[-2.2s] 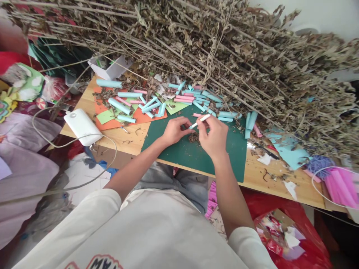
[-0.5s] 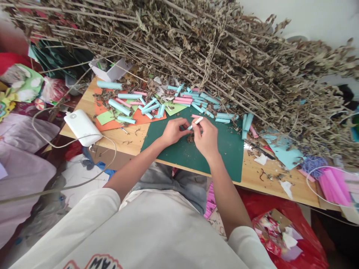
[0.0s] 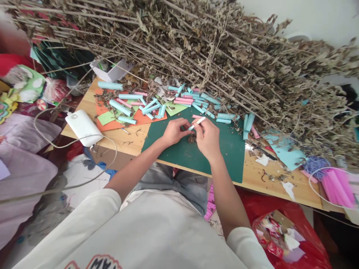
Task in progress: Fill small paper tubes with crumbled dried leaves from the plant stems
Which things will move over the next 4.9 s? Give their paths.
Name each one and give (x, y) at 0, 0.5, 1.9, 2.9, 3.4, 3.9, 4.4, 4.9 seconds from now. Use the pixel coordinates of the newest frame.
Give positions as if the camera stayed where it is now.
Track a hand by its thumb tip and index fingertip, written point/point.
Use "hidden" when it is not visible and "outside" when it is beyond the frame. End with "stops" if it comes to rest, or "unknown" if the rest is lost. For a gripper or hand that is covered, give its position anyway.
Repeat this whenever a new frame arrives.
white pen-like rod: (198, 123) (222, 123) (216, 125) (198, 123) (196, 120) (200, 120) (197, 121) (195, 119)
right hand: (197, 123)/(192, 123) (229, 122)/(225, 109) (214, 120)/(210, 124) (198, 120)/(194, 122) (197, 120)/(192, 122) (196, 118)/(191, 121) stops

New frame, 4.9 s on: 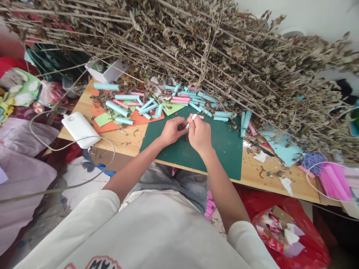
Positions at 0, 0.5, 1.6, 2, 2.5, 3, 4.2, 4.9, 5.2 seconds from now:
white pen-like rod: (192, 119) (196, 120) (239, 126) (217, 139) (215, 130) stops
small light blue paper tube: (187, 127) (188, 127) (184, 124) (178, 118) (185, 123) (188, 125) (189, 131) (189, 134) (182, 123)
left hand: (190, 129)/(185, 130) (191, 129)/(185, 129) (189, 123)/(182, 123) (177, 108)/(176, 115) (185, 113)/(186, 119) (186, 118)/(188, 122) (189, 125)/(188, 130) (192, 129)/(189, 134) (186, 120)/(180, 122)
right hand: (191, 119)/(187, 121) (194, 118)/(189, 121) (255, 122)/(239, 125) (216, 145)/(213, 139) (197, 137)/(197, 128) (194, 131)/(193, 129) (192, 138)/(192, 131) (191, 142)/(192, 137) (202, 139)/(204, 132)

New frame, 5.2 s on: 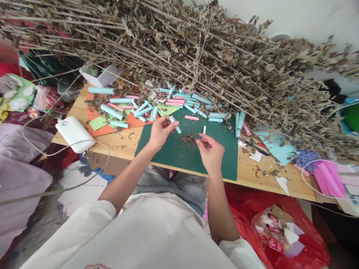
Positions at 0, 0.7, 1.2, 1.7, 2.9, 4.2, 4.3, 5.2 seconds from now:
small light blue paper tube: (176, 125) (186, 127) stops
left hand: (180, 122)/(174, 124) (189, 130)/(191, 129) (189, 130)/(189, 131) stops
right hand: (197, 140)/(198, 133) (196, 131)/(196, 129) (193, 130)/(194, 128) (191, 131)/(193, 128) (191, 127)/(192, 126) (189, 131)/(191, 122) (187, 132)/(187, 123) (192, 134)/(186, 130)

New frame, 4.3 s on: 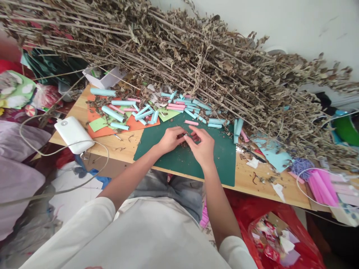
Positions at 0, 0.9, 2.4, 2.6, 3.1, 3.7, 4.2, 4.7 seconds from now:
right hand: (187, 136)/(188, 128) (192, 139)/(186, 135) (192, 131)/(188, 130) (191, 133)/(188, 133) (191, 133)/(185, 131) (192, 135)/(187, 133) (196, 133)/(195, 130) (192, 134)/(191, 133)

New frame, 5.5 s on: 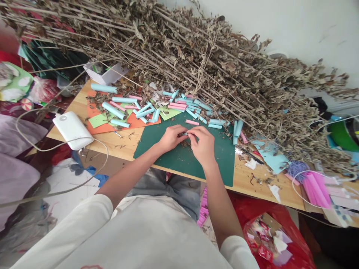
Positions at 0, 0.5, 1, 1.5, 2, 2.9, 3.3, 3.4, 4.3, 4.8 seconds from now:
white pen-like rod: hidden hidden hidden hidden hidden (216, 138) (207, 137) (207, 136) (194, 127) (202, 129)
right hand: (191, 134)/(186, 134) (189, 135)/(185, 135) (187, 134)/(186, 132) (191, 135)/(185, 135) (188, 133)/(187, 134) (211, 138)/(210, 140) (201, 136)/(201, 136) (202, 135)/(201, 135) (190, 131)/(189, 132) (197, 129)/(195, 131)

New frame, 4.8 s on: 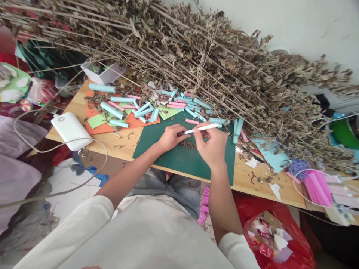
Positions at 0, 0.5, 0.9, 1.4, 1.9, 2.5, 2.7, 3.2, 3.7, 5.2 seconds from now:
white pen-like rod: (202, 129) (204, 129) (195, 127) (195, 127) (197, 127) (191, 130) (190, 131) (187, 131) stops
right hand: (196, 128)/(194, 130) (199, 130)/(198, 131) (191, 130)/(189, 131) (190, 129)/(188, 130) (192, 129)/(190, 127) (208, 116)/(199, 129) (213, 108)/(201, 127) (200, 108)/(199, 129) (200, 107)/(197, 127) (197, 112)/(196, 131)

